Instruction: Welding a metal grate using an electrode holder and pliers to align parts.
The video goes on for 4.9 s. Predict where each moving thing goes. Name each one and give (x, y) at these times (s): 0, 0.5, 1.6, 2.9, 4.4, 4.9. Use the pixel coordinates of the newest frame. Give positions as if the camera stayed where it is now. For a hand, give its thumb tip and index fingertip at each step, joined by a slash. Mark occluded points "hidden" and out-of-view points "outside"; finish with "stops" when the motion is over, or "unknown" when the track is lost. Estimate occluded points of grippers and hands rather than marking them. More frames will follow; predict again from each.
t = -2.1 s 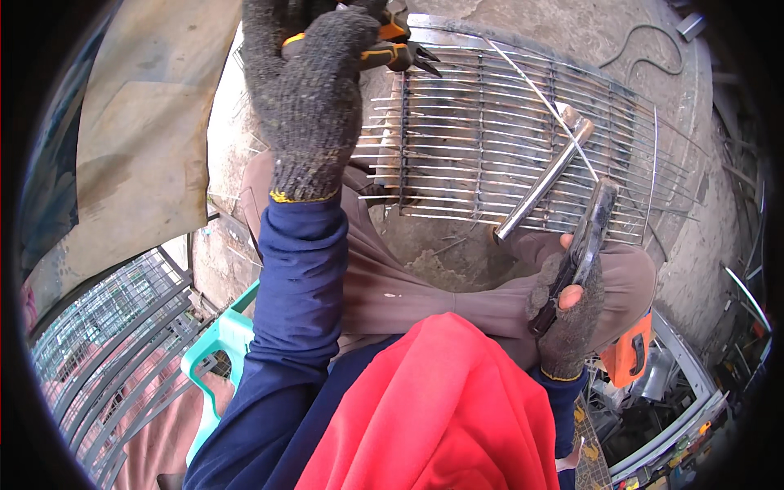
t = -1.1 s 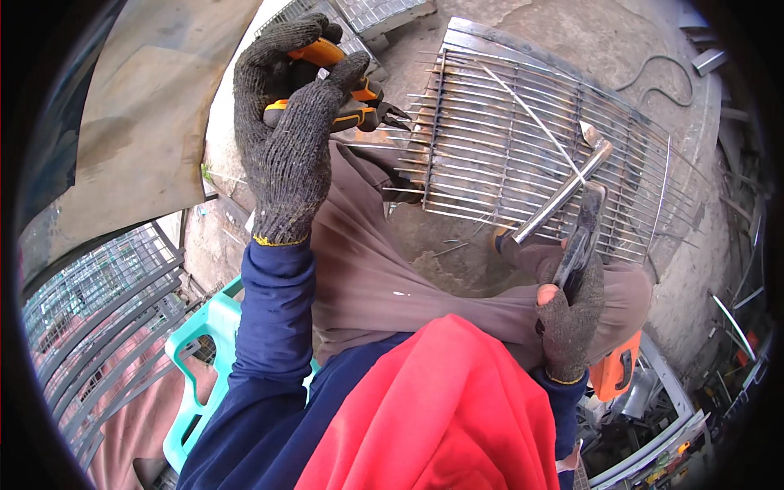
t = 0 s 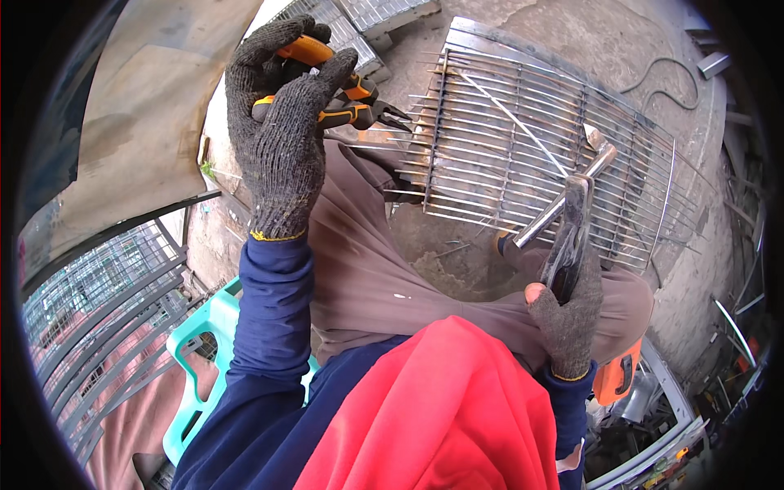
orange-handled pliers: (336, 94) (350, 100) (351, 110) stops
black electrode holder with welding rod: (570, 238) (589, 245) (608, 259) (566, 229) stops
left hand: (319, 72)/(290, 23) (345, 97)/(327, 52) (338, 92)/(314, 56) (348, 101)/(329, 69) (340, 95)/(318, 66) (338, 96)/(311, 68)
right hand: (526, 288)/(564, 238) (520, 304)/(569, 248) (594, 309)/(594, 242) (525, 278)/(561, 230) (521, 279)/(562, 227) (516, 276)/(558, 228)

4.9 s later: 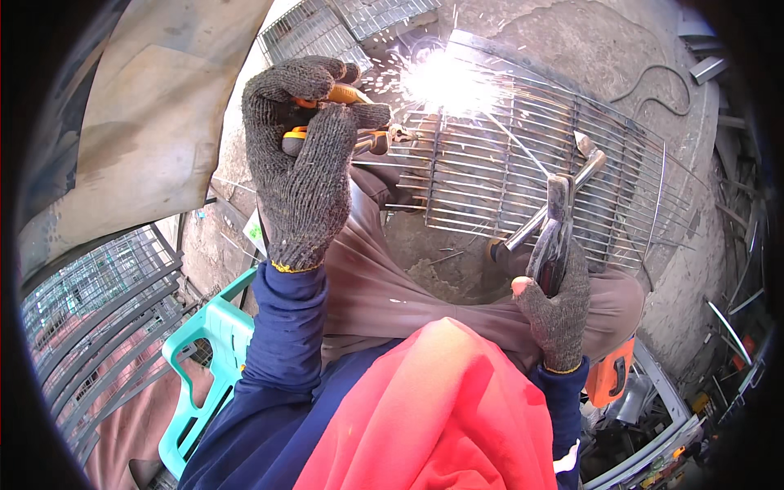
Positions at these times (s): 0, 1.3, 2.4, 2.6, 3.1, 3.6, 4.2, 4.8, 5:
orange-handled pliers: (353, 122) (351, 124) (349, 125) (349, 123) (356, 73) (472, 35) (489, 32) (470, 31) (421, 28)
black electrode holder with welding rod: (554, 234) (558, 234) (573, 234) (612, 233) (634, 238) (647, 243) (644, 235) (641, 234) (635, 230)
left hand: (342, 109)/(318, 81) (340, 108)/(320, 83) (340, 112)/(317, 85) (341, 115)/(315, 79) (330, 83)/outside (452, 52)/(485, 32) (497, 15)/outside (445, 27)/(476, 10) (403, 30)/(423, 1)
right hand: (510, 283)/(551, 236) (513, 283)/(552, 231) (523, 284)/(569, 232) (552, 292)/(614, 230) (627, 286)/(620, 228) (653, 278)/(629, 227) (649, 265)/(629, 222) (645, 265)/(623, 223) (636, 259)/(620, 218)

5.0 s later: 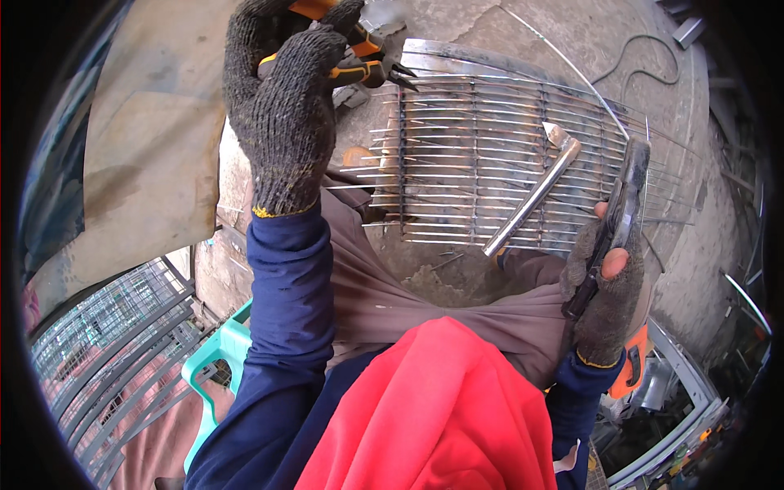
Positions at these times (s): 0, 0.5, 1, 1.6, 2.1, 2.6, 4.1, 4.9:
orange-handled pliers: (348, 54) (381, 50) (395, 44) (392, 45) (384, 45) (319, 66) (309, 155) (305, 151)
black electrode holder with welding rod: (616, 218) (606, 216) (610, 214) (608, 212) (608, 211) (601, 209) (566, 198) (551, 201)
left hand: (334, 60)/(340, 28) (364, 60)/(379, 42) (391, 10)/outside (396, 11)/outside (377, 37)/(385, 11) (304, 67)/(292, 29) (270, 134)/(272, 128) (268, 133)/(264, 120)
right hand: (615, 252)/(602, 207) (602, 247)/(594, 207) (600, 248)/(596, 206) (601, 248)/(595, 204) (596, 246)/(594, 204) (583, 250)/(588, 205) (539, 251)/(555, 206) (525, 254)/(547, 207)

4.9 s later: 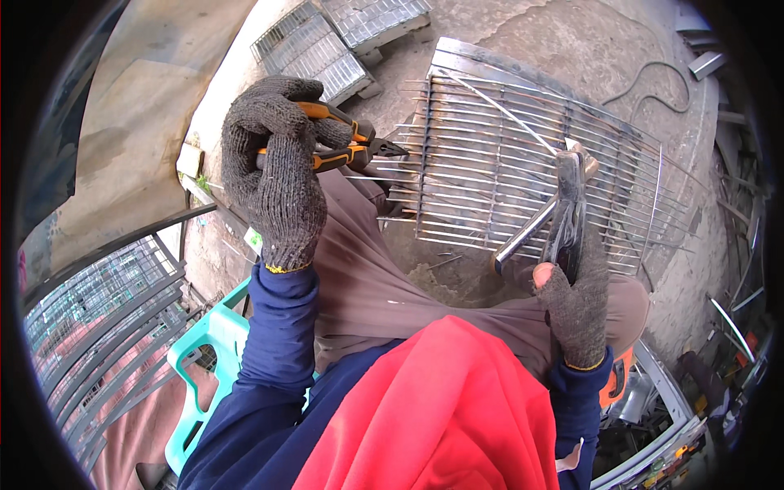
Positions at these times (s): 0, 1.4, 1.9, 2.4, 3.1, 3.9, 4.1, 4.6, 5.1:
orange-handled pliers: (337, 140) (332, 138) (334, 138) (330, 139) (329, 137) (329, 139) (328, 140) (362, 148) (322, 115)
black electrode holder with welding rod: (567, 217) (568, 219) (559, 220) (562, 218) (568, 217) (554, 215) (579, 216) (600, 224) (613, 278)
left hand: (299, 115)/(296, 101) (288, 114)/(284, 104) (290, 116)/(283, 106) (285, 115)/(281, 108) (286, 115)/(281, 104) (280, 115)/(271, 108) (286, 120)/(278, 113) (338, 127)/(324, 107) (301, 98)/(299, 76)
right hand: (538, 265)/(561, 222) (529, 276)/(558, 231) (524, 272)/(557, 219) (529, 273)/(554, 222) (529, 271)/(554, 225) (521, 270)/(545, 220) (544, 267)/(565, 226) (589, 258)/(575, 236) (592, 296)/(604, 283)

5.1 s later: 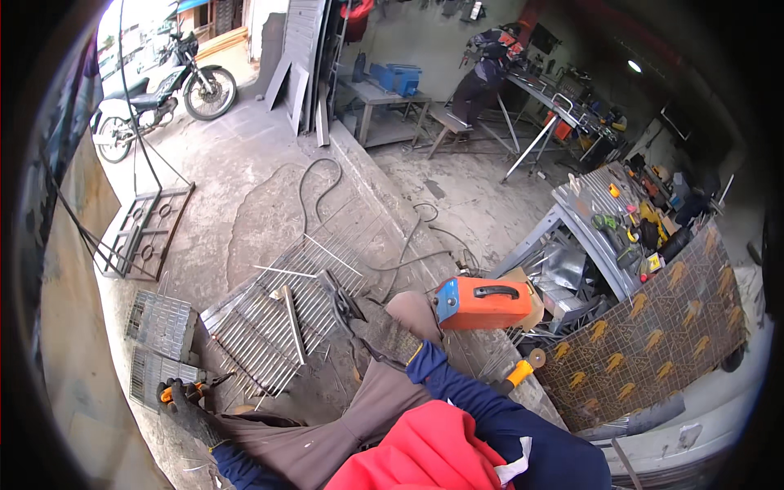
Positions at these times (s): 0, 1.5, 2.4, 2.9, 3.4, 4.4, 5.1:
black electrode holder with welding rod: (342, 300) (390, 288) (390, 289) (386, 290) stops
left hand: (175, 386)/(167, 380) (175, 393)/(163, 374) (168, 390)/(163, 373) (160, 384)/(163, 368) (169, 386)/(173, 373) (172, 381)/(172, 363) (173, 378)/(175, 363)
right hand: (349, 317)/(344, 307) (386, 314)/(386, 311) (387, 315)/(390, 314) (383, 317)/(384, 309) (379, 317)/(382, 307) stops

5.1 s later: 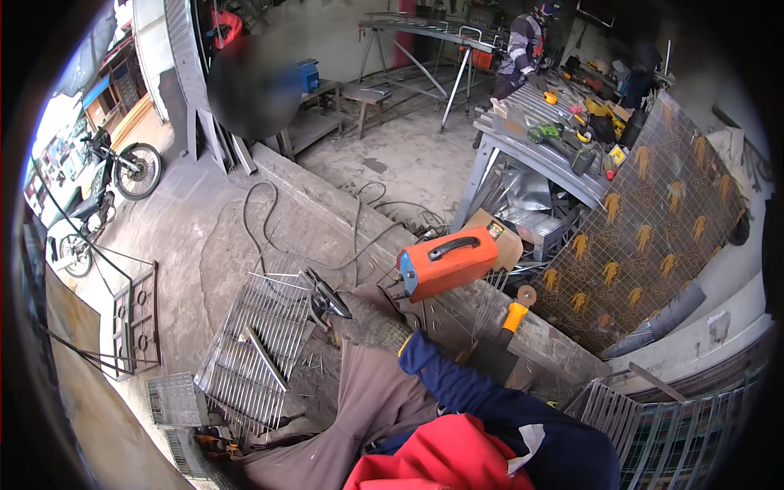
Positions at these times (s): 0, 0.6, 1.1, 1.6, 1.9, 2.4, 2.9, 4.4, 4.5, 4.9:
orange-handled pliers: (220, 447) (215, 445) (213, 458) (219, 457) (217, 453) (222, 454) (224, 453) (249, 401) stops
black electrode holder with welding rod: (325, 298) (320, 300) (476, 241) (478, 239) (478, 239) (468, 223) (476, 228) hidden hidden hidden
left hand: (194, 442)/(192, 428) (192, 443)/(192, 430) (203, 457)/(189, 443) (192, 450)/(203, 445) (190, 442)/(201, 438) (193, 447)/(204, 443) (196, 442)/(200, 434) (291, 370)/(281, 354) (298, 371)/(290, 355) (305, 394)/(301, 373)
right hand: (330, 325)/(335, 316) (329, 328)/(330, 315) (467, 260)/(474, 252) (475, 253)/(482, 250) (480, 250)/(489, 245) (476, 234)/(481, 230) (480, 242)/(488, 232) unknown

